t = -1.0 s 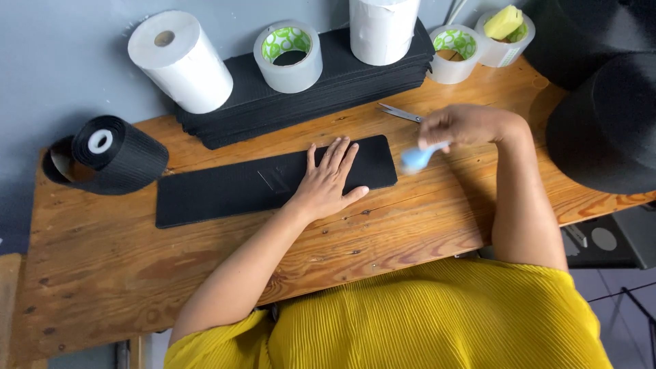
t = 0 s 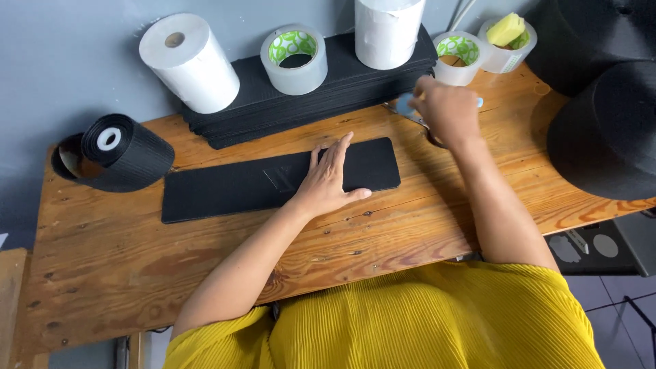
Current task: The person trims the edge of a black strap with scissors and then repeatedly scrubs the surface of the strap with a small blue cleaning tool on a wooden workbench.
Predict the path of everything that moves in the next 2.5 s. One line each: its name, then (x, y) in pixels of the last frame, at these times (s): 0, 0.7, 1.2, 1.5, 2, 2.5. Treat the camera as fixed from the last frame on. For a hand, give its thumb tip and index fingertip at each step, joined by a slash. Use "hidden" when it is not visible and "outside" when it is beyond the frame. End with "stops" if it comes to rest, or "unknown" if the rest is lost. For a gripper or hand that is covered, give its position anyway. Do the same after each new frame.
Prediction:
small light-blue cleaning brush: (414, 105) (386, 141) (377, 132) (376, 128) (343, 156) (344, 124)
left hand: (372, 192)/(351, 132) (345, 185)/(337, 145) (329, 192)/(320, 147) (328, 189)/(319, 146) stops
right hand: (414, 104)/(421, 95) (393, 134)/(395, 133) (379, 134)/(382, 122) (377, 131)/(381, 120) (346, 158)/(348, 145) (349, 127)/(354, 117)

